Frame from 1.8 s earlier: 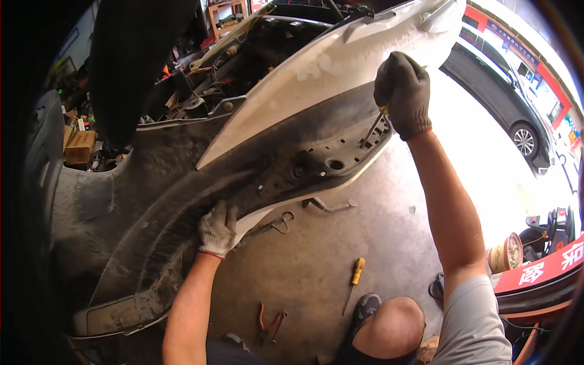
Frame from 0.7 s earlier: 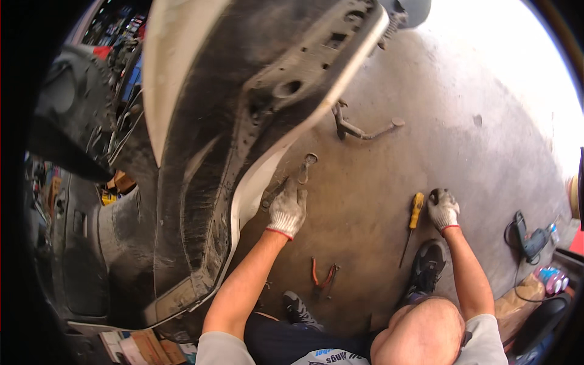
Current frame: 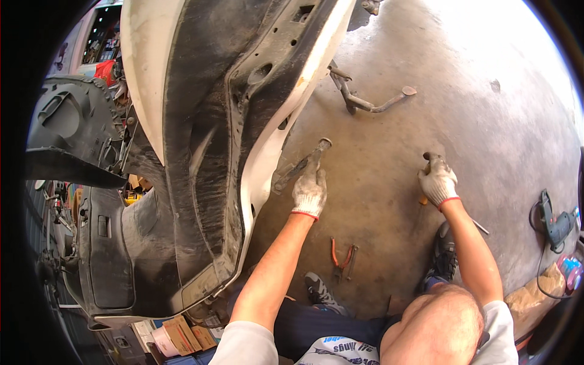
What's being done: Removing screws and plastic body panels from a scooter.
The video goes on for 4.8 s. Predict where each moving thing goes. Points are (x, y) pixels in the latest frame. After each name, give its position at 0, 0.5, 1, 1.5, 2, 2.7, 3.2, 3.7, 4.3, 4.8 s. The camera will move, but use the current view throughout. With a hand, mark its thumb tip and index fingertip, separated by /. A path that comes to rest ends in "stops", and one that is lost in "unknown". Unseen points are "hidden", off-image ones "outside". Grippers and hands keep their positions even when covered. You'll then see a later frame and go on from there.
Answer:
orange-yellow handled screwdriver with dark shaft: (426, 187) (494, 133) outside (163, 15) outside outside outside (354, 3) (378, 20) (391, 47)
left hand: (320, 171)/(315, 153) (332, 175)/(328, 158) (341, 170)/(339, 158) (346, 164)/(344, 153) (347, 165)/(346, 152) (346, 143)/(351, 142) (310, 22)/(314, 21) (303, 29)/(306, 28) (301, 26)/(306, 25) (303, 21)/(292, 19)
right hand: (424, 170)/(429, 158) (518, 166)/(504, 145) outside outside outside outside (422, 1)/outside (438, 49)/(398, 20) (452, 74)/(412, 38) (435, 104)/(406, 56)

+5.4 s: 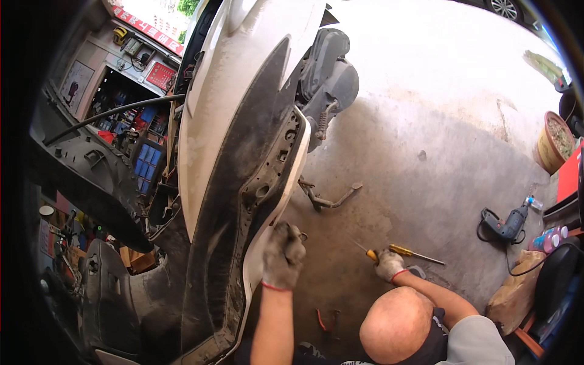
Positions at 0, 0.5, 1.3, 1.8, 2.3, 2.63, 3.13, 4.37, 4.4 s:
translucent yellow-handled screwdriver: (414, 254) (414, 254) (414, 254) (414, 254) (414, 254) (405, 233) (382, 185) (223, 116) (223, 117)
orange-yellow handled screwdriver with dark shaft: (370, 253) (354, 273) stops
left hand: (284, 228)/(291, 231) (309, 274)/(313, 270) (306, 278)/(313, 280) (312, 273)/(317, 275) (315, 265)/(320, 268) (319, 256)/(323, 257) (268, 232)/(274, 234) (274, 234)/(262, 224) (274, 235)/(262, 224)
right hand: (376, 261)/(376, 251) (328, 140)/(322, 141) (300, 104)/(289, 109) (303, 104)/(292, 112) (342, 148)/(340, 152) (401, 250)/(409, 240) (383, 162)/(371, 144) (254, 78)/(236, 65) (254, 79)/(235, 66)

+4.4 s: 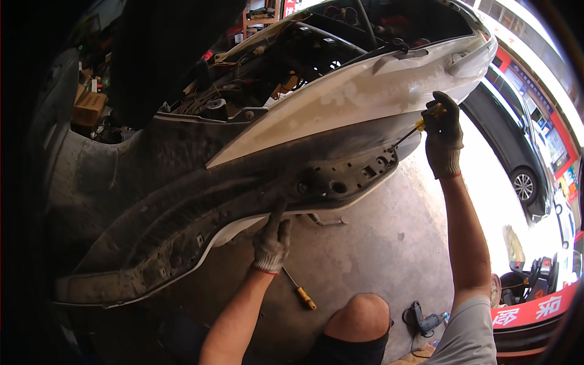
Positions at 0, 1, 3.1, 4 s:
translucent yellow-handled screwdriver: (418, 126) (419, 122) (412, 126) (406, 127)
left hand: (286, 222)/(279, 202) (302, 224)/(285, 201) (294, 223)/(282, 200) (300, 221)/(288, 198)
right hand: (427, 115)/(434, 95) (453, 90)/(446, 83) (428, 106)/(430, 102) (425, 99)/(429, 95)

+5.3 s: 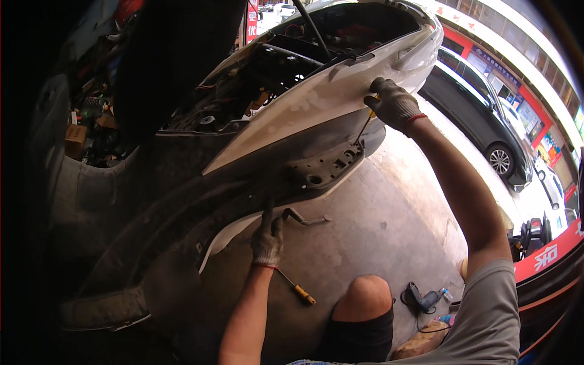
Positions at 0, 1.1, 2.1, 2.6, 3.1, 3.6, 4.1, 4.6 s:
translucent yellow-handled screwdriver: (370, 116) (372, 119) (373, 116) (371, 117) (373, 114) (389, 118) (404, 158) (355, 256)
left hand: (279, 219)/(267, 199) (277, 219)/(265, 199) (276, 221)/(264, 201) (278, 220)/(267, 200) (275, 220)/(266, 200) (277, 221)/(267, 201) (278, 219)/(267, 199) (285, 225)/(281, 227)
right hand: (376, 99)/(374, 89) (377, 104)/(375, 90) (380, 106)/(377, 93) (375, 104)/(372, 91) (380, 109)/(380, 101) (401, 108)/(399, 98) (418, 143)/(418, 141) (350, 260)/(351, 255)

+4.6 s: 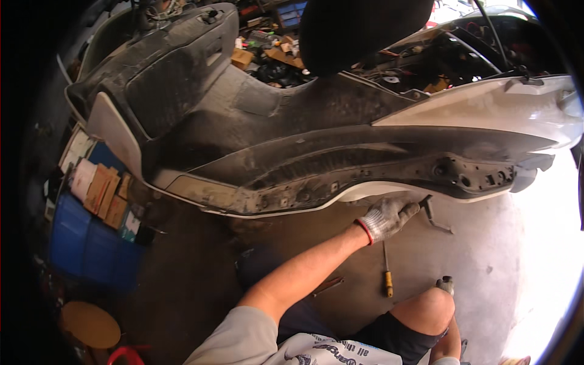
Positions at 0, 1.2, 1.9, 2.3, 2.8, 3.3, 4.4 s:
orange-yellow handled screwdriver with dark shaft: (387, 272) (442, 270) (485, 282) (503, 264) (503, 271) (511, 270) (559, 206)
left hand: (416, 208)/(410, 209) (370, 211)/(359, 216) (370, 207)/(363, 209) (369, 206)/(364, 209) (372, 208)/(368, 210) (366, 207)/(354, 217) (471, 175)/(468, 171)
right hand: (440, 282)/(444, 278) (450, 283)/(453, 277) (512, 273)/(507, 265) (516, 270)/(513, 265) (515, 276)/(510, 265) (522, 271)/(519, 270) (553, 206)/(554, 206)

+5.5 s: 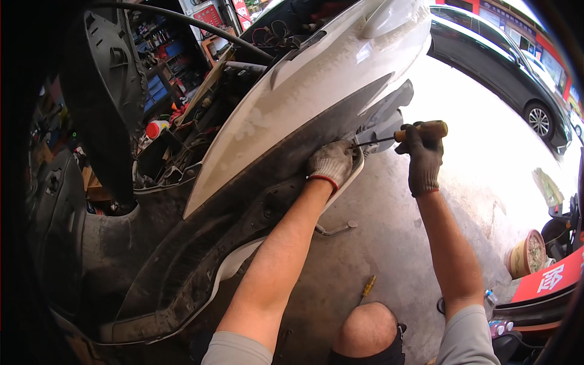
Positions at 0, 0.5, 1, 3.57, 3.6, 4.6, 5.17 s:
orange-yellow handled screwdriver with dark shaft: (398, 137) (410, 160) (395, 157) (387, 288) (384, 290) (312, 345) (285, 359)
left hand: (348, 149)/(347, 147) (351, 151)/(347, 144) (347, 150)/(344, 144) (348, 139)/(340, 141) (344, 138)/(336, 140) (258, 308)/(263, 311) (195, 331)/(203, 336)
right hand: (409, 127)/(413, 126) (411, 163)/(416, 156) (392, 162)/(404, 154) (395, 254)/(397, 256) (394, 254)/(396, 256) (403, 288)/(404, 287) (395, 291)/(396, 288)

